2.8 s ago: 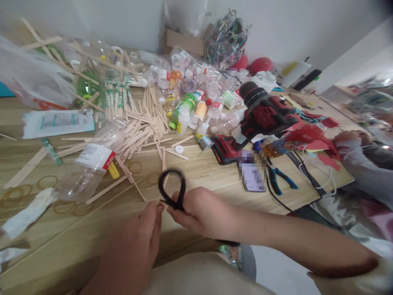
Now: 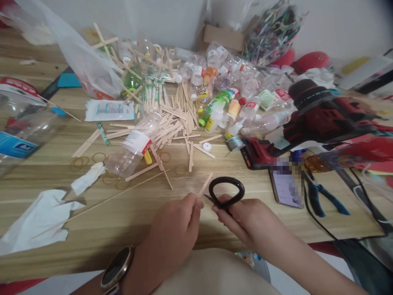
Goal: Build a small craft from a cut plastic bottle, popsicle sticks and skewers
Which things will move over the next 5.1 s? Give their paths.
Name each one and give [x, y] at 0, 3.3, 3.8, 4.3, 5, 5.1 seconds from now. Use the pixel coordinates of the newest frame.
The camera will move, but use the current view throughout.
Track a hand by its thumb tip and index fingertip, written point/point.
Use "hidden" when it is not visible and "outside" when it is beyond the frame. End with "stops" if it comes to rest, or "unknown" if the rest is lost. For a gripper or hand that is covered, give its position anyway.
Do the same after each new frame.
black-handled scissors: [222, 199] [219, 201] [209, 193] [212, 205] [234, 200] [238, 204]
wooden popsicle stick: [204, 188] [195, 184] [197, 183] [199, 181] [212, 185] [214, 189]
left hand: [197, 200]/[196, 216] [186, 199]/[189, 208] [186, 200]/[189, 208] [189, 203]/[191, 212] [205, 194]/[196, 225] [205, 197]/[197, 230]
right hand: [219, 207]/[224, 218] [205, 199]/[206, 215] [205, 200]/[206, 213] [206, 203]/[211, 216] [214, 206]/[212, 215] [215, 210]/[209, 214]

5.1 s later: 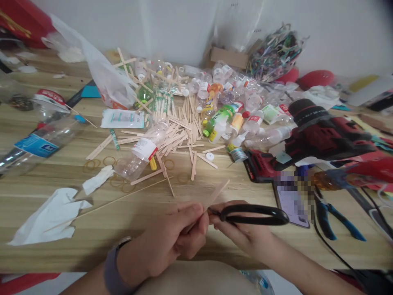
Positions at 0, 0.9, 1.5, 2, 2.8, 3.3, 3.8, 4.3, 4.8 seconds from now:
black-handled scissors: [236, 214] [233, 214] [209, 199] [216, 200] [216, 200] [216, 200] [216, 200] [216, 200] [205, 200]
wooden popsicle stick: [213, 197] [211, 205] [172, 172] [179, 178] [186, 175] [192, 180] [172, 184] [186, 180] [194, 182]
left hand: [204, 204]/[195, 236] [207, 212]/[194, 243] [180, 179]/[159, 207] [186, 183]/[163, 211] [196, 180]/[175, 209] [203, 189]/[181, 213] [182, 191]/[160, 219] [186, 188]/[176, 212] [194, 189]/[193, 206]
right hand: [213, 218]/[208, 222] [217, 224]/[215, 229] [215, 201]/[213, 190] [296, 190]/[292, 183] [302, 186]/[301, 180] [292, 219]/[307, 192] [299, 197]/[305, 185] [302, 196]/[292, 189] [220, 202]/[214, 194]

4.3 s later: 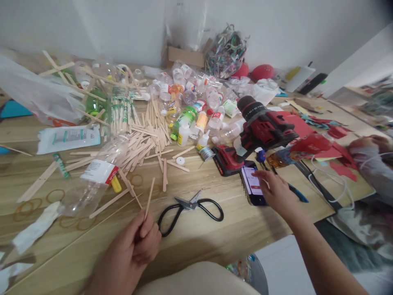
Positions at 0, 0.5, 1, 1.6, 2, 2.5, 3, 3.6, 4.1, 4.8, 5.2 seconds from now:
black-handled scissors: [190, 205] [181, 208] [206, 180] [202, 211] [181, 241] [183, 240] [185, 246] [186, 212] [181, 201] [185, 213] [185, 213]
wooden popsicle stick: [149, 200] [158, 200] [152, 200] [164, 201] [168, 201] [170, 203] [169, 205] [162, 205] stops
left hand: [149, 209]/[141, 241] [156, 209]/[160, 227] [150, 214]/[153, 227] [154, 221]/[159, 237] [156, 227]/[163, 241] [157, 231]/[165, 243] [158, 237]/[166, 235] [156, 231]/[162, 227] [155, 228]/[164, 237] [149, 237]/[162, 236] [149, 236]/[162, 237]
right hand: [262, 180]/[255, 175] [195, 207]/[188, 200] [208, 192]/[202, 192] [190, 218]/[179, 217] [182, 232]/[173, 216] [185, 235]/[176, 217] [189, 222]/[179, 226] [173, 218]/[185, 245] [178, 212]/[184, 231] [173, 218]/[182, 241] [173, 220]/[187, 248]

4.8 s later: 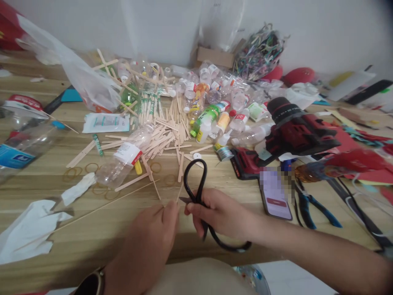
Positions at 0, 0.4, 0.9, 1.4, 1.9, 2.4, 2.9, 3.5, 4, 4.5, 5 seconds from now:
black-handled scissors: [199, 203] [198, 204] [188, 214] [187, 199] [187, 200] [192, 203] [186, 195] [194, 210] [206, 193] [192, 191] [186, 210]
wooden popsicle stick: [179, 193] [180, 193] [181, 187] [179, 186] [180, 187] [177, 191] [178, 187] [182, 187] [162, 170] [174, 181] [178, 181]
left hand: [164, 216]/[175, 219] [165, 215]/[175, 220] [167, 216]/[175, 220] [175, 211]/[176, 208] [167, 218]/[174, 212] [168, 213]/[174, 207] [163, 211]/[172, 213] [163, 214]/[175, 205] [152, 184]/[158, 184] [165, 198]/[170, 210] [167, 205]/[173, 207]
right hand: [187, 205]/[193, 228] [187, 207]/[197, 235] [194, 207]/[191, 210] [188, 206]/[188, 205] [188, 211]/[189, 219] [184, 208]/[189, 228] [186, 205]/[189, 217] [191, 205]/[188, 211] [198, 199]/[201, 215] [184, 194]/[179, 198] [199, 197]/[184, 199]

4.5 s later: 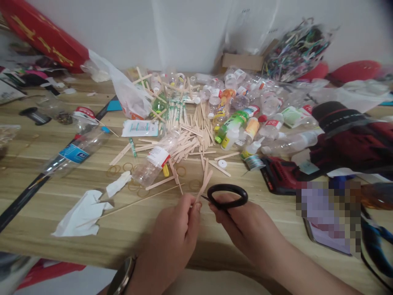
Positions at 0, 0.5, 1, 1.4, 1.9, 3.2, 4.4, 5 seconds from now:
black-handled scissors: [222, 200] [216, 219] [221, 212] [214, 211] [211, 212] [230, 204] [215, 226] [223, 200]
left hand: [195, 204]/[199, 216] [196, 211]/[201, 214] [195, 212]/[203, 210] [194, 206]/[201, 205] [193, 205]/[199, 209] [196, 200]/[203, 192] [198, 207]/[200, 225] [191, 210]/[201, 205]
right hand: [215, 203]/[208, 206] [230, 208]/[213, 207] [224, 205]/[210, 200] [221, 203]/[212, 206] [220, 201]/[210, 201] [217, 204]/[207, 202] [229, 213]/[214, 204] [215, 205]/[212, 215]

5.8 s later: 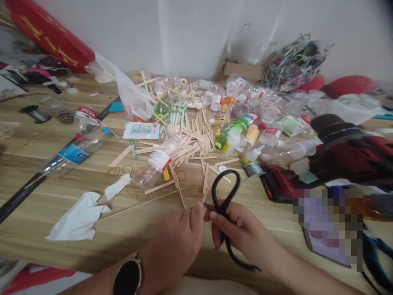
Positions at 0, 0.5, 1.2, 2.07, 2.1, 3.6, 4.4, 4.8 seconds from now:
black-handled scissors: [222, 212] [229, 229] [237, 201] [242, 207] stops
wooden popsicle stick: [205, 196] [211, 197] [189, 180] hidden hidden [217, 209] [212, 217] [215, 219]
long skewer with a popsicle stick on its end: [136, 206] [136, 206] [136, 206] [136, 206] [136, 206] [139, 239] [147, 240] [149, 243]
left hand: [191, 218]/[200, 209] [193, 222]/[202, 210] [186, 190]/[190, 195] [191, 239]/[193, 260] [187, 237]/[191, 259] [195, 218]/[201, 227] [199, 228]/[208, 243] [202, 230]/[208, 246]
right hand: [209, 210]/[209, 229] [220, 216]/[211, 220] [232, 205]/[232, 203] [213, 242]/[208, 247] [212, 244]/[209, 252] [221, 209]/[214, 228] [219, 224]/[222, 248] [221, 226]/[221, 252]

